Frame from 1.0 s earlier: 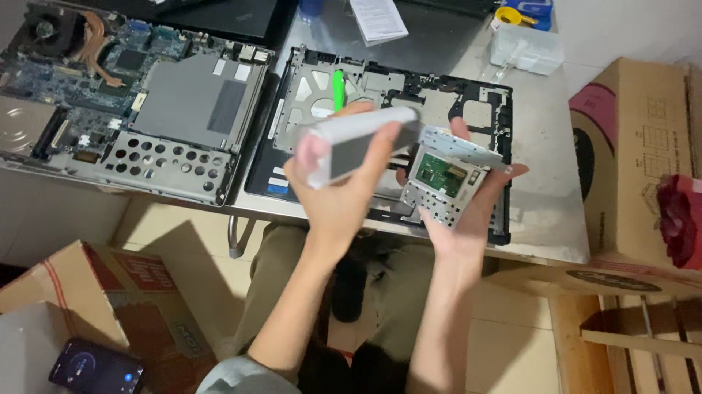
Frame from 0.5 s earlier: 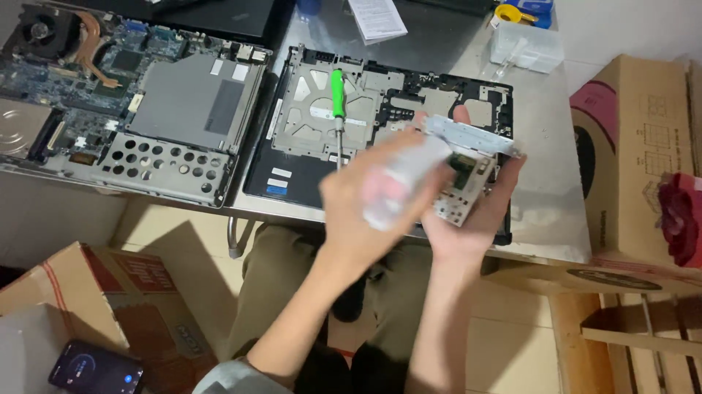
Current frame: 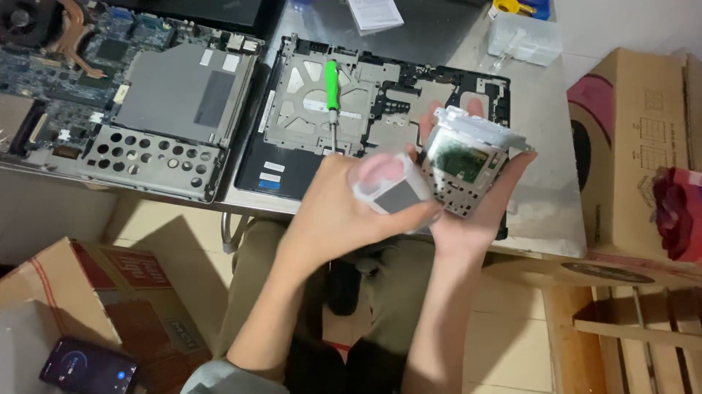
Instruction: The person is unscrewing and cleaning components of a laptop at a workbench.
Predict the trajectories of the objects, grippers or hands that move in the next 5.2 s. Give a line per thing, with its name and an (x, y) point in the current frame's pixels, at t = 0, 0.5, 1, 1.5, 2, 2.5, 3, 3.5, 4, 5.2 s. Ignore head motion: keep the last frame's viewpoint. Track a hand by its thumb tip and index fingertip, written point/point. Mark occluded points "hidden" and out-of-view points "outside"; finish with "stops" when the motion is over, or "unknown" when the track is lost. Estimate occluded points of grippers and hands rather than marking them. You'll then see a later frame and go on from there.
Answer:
white and pink handheld cleaning tool: (395, 188) (355, 144) (322, 140) (357, 176) (390, 221) (358, 161) (356, 177) (372, 196) (346, 194) (375, 180)
touchpad module with metal bracket and green circuit board: (466, 161) (438, 164) (401, 170) (415, 166) (420, 169) (414, 179) (431, 169) (438, 168) (443, 170) (441, 179)
left hand: (426, 205)/(421, 175) (412, 158)/(390, 105) (369, 144)/(347, 103) (397, 202)/(395, 156) (422, 250)/(421, 211) (402, 170)/(382, 124) (393, 192)/(386, 153) (407, 235)/(407, 199) (394, 196)/(383, 157) (416, 181)/(394, 144)
right hand: (529, 159)/(472, 104) (499, 146)/(445, 98) (420, 154)/(395, 131) (464, 150)/(399, 106) (457, 147)/(408, 112) (440, 172)/(407, 129) (466, 146)/(422, 106) (456, 155)/(426, 112) (493, 160)/(446, 118) (506, 163)/(430, 127)

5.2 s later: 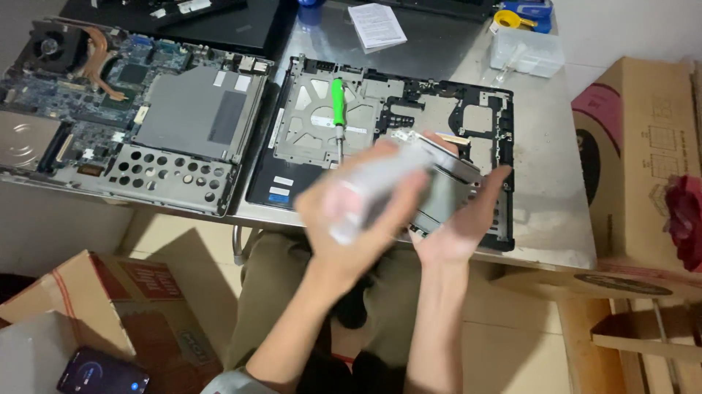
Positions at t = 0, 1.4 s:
left hand: (416, 189)/(393, 154) (420, 213)/(418, 150)
right hand: (504, 169)/(429, 137) (447, 210)/(448, 197)

